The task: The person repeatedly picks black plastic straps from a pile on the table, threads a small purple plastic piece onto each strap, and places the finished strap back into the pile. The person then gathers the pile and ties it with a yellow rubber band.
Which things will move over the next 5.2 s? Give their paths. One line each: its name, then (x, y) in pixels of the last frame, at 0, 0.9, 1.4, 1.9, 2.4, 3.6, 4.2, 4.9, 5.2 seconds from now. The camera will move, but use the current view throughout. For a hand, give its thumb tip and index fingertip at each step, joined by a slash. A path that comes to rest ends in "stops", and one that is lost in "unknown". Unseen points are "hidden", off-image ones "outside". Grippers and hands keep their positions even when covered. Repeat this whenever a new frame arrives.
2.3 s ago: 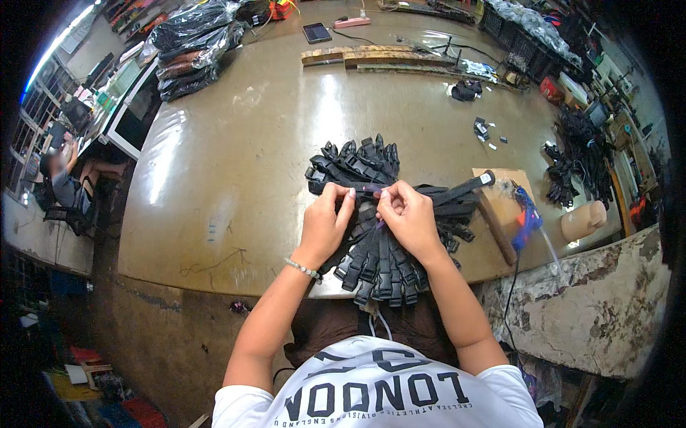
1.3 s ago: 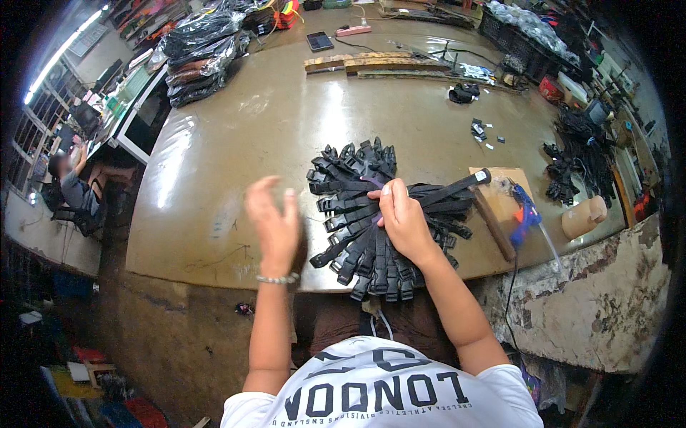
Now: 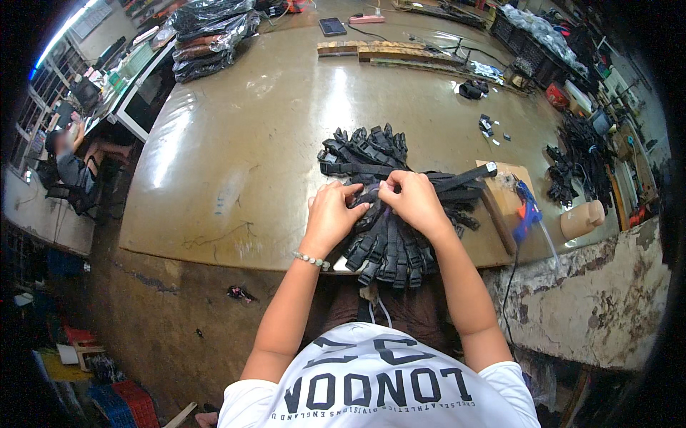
small curved purple plastic piece: (378, 187) (377, 191) (388, 169) (385, 176) (386, 182) (362, 172) (373, 160) (370, 171) (369, 177)
left hand: (365, 208)/(357, 186) (366, 211)/(351, 180) (356, 188)/(348, 173) (354, 183)/(361, 171) (353, 169)/(348, 167) (344, 167)/(338, 166) (334, 171)/(326, 174) (360, 183)/(353, 187) (355, 179)/(348, 183)
right hand: (381, 183)/(393, 190) (384, 191)/(391, 195) (396, 172)/(396, 184) (398, 177)/(397, 188) (396, 182)/(398, 195) (371, 174)/(377, 175) (381, 162)/(383, 169) (377, 174)/(385, 180) (376, 179)/(387, 186)

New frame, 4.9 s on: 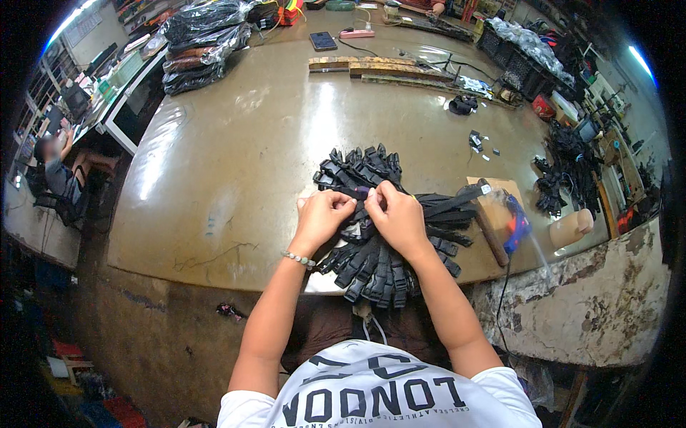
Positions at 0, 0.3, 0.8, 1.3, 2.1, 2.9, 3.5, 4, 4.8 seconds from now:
bundle of black buckle straps: (382, 225) (385, 223) (384, 225) (384, 227) (387, 222) (394, 225) (388, 227) (389, 225) (394, 217)
small curved purple plastic piece: (363, 190) (362, 197) (361, 196) (359, 191) (437, 173) (500, 180) (447, 184) (387, 190) (398, 175)
left hand: (352, 202)/(346, 206) (347, 198)/(340, 203) (347, 200)/(341, 204) (344, 193)/(338, 194) (370, 194)/(362, 184) (362, 188)/(361, 184) (366, 192)/(362, 187) (368, 195)/(363, 191) (359, 245)/(349, 243)
right hand: (370, 194)/(379, 200) (370, 199)/(380, 206) (365, 200)/(376, 205) (363, 195)/(373, 199) (442, 182)/(434, 190) (491, 190)/(498, 196) (472, 170)/(476, 165) (400, 193)/(402, 192) (412, 177)/(407, 180)

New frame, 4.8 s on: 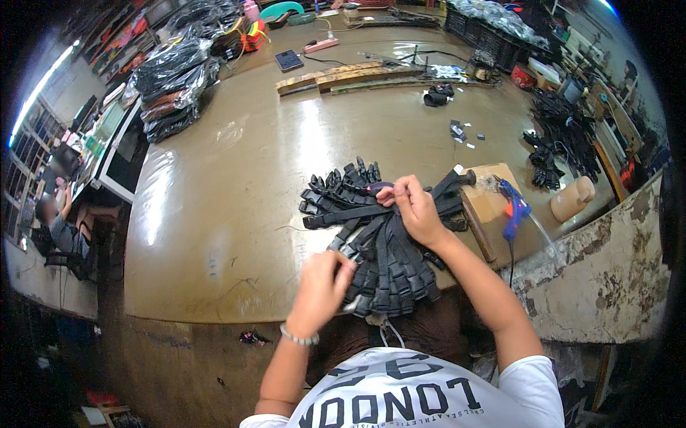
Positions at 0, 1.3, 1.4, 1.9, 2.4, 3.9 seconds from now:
small curved purple plastic piece: (379, 186) (358, 241) (359, 240) (351, 217) (361, 206) (349, 231)
left hand: (352, 264)/(342, 263) (352, 266)/(348, 251) (334, 249)/(327, 236) (336, 248)/(333, 239) (345, 242)/(338, 236) (342, 263)/(335, 265)
right hand: (394, 185)/(391, 189) (377, 237)/(378, 235) (374, 237)/(374, 239) (364, 217)/(362, 224) (374, 209)/(367, 217) (360, 233)/(361, 235)

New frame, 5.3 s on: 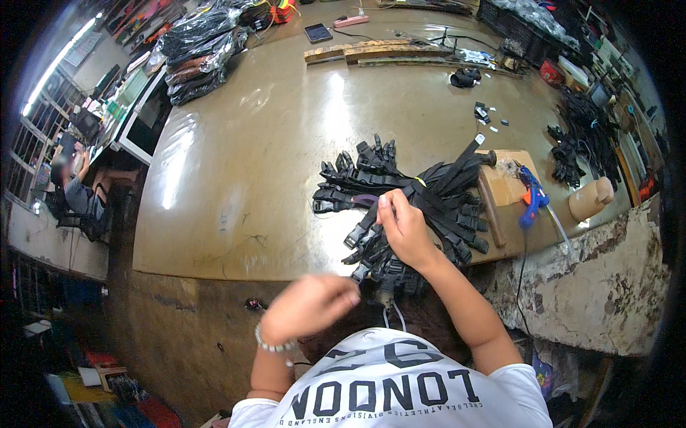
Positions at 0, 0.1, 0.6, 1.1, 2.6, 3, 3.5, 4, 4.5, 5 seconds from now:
small curved purple plastic piece: (367, 198) (368, 196) (449, 167) (361, 200) (356, 218) (358, 215) (358, 206) (363, 207) (367, 209) (359, 230)
left hand: (353, 290)/(346, 286) (332, 234)/(330, 222) (353, 217)/(349, 212) (343, 223)/(339, 220) (343, 227)/(335, 223) (343, 227)/(336, 224) (301, 221)/(302, 222) (281, 237)/(276, 225) (345, 261)/(345, 249) (350, 246)/(336, 217)
right hand: (381, 201)/(383, 205) (383, 199)/(385, 205) (463, 183)/(461, 190) (372, 201)/(374, 208) (367, 215)/(372, 215) (369, 212)/(373, 214) (377, 205)/(377, 208) (498, 155)/(499, 166) (384, 209)/(382, 213) (368, 230)/(377, 231)

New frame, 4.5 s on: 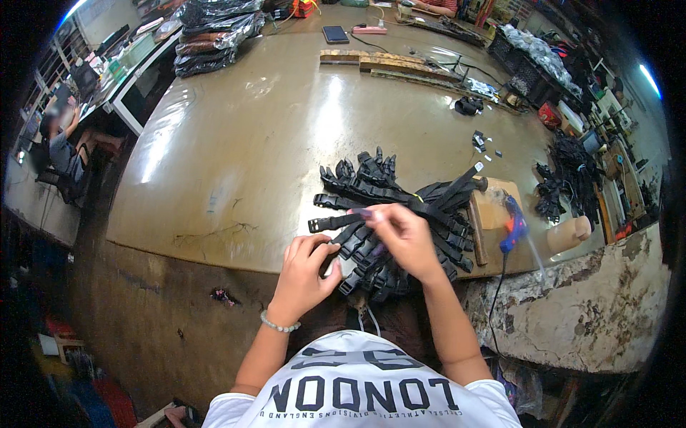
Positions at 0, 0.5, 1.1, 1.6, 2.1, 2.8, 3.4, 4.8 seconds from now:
small curved purple plastic piece: (363, 213) (351, 232) (351, 231) (364, 204) (355, 211) (357, 211) (365, 209) (359, 222)
left hand: (333, 261)/(334, 249) (339, 247)/(329, 216) (339, 248)/(329, 215) (332, 230)/(334, 205) (337, 227)/(337, 220) (289, 208)/(286, 212) (344, 239)/(334, 228) (340, 222)/(335, 226)
right hand: (380, 216)/(376, 219) (360, 234)/(368, 236) (358, 233)/(364, 233) (375, 206)/(370, 218) (366, 213)/(366, 219) (365, 215)/(367, 223) (371, 215)/(371, 226) (366, 225)/(366, 232)

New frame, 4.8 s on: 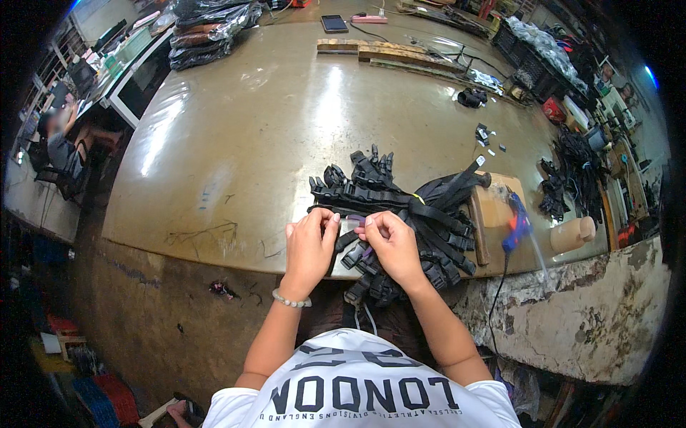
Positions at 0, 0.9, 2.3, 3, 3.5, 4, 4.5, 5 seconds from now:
small curved purple plastic piece: (356, 218) (351, 218) (361, 224) (353, 226) (373, 197) (347, 203) (344, 209) (341, 210)
left hand: (336, 219)/(331, 222) (337, 222)/(331, 223) (339, 239)/(333, 227) (339, 240)/(334, 213) (333, 210)/(333, 197) (329, 208)/(322, 207) stops
right hand: (362, 222)/(363, 229) (359, 221)/(363, 228) (368, 226)/(369, 225) (359, 226)/(367, 229) (384, 202)/(376, 215) (358, 206)/(356, 212) (353, 212)/(356, 218) (349, 212)/(354, 217)

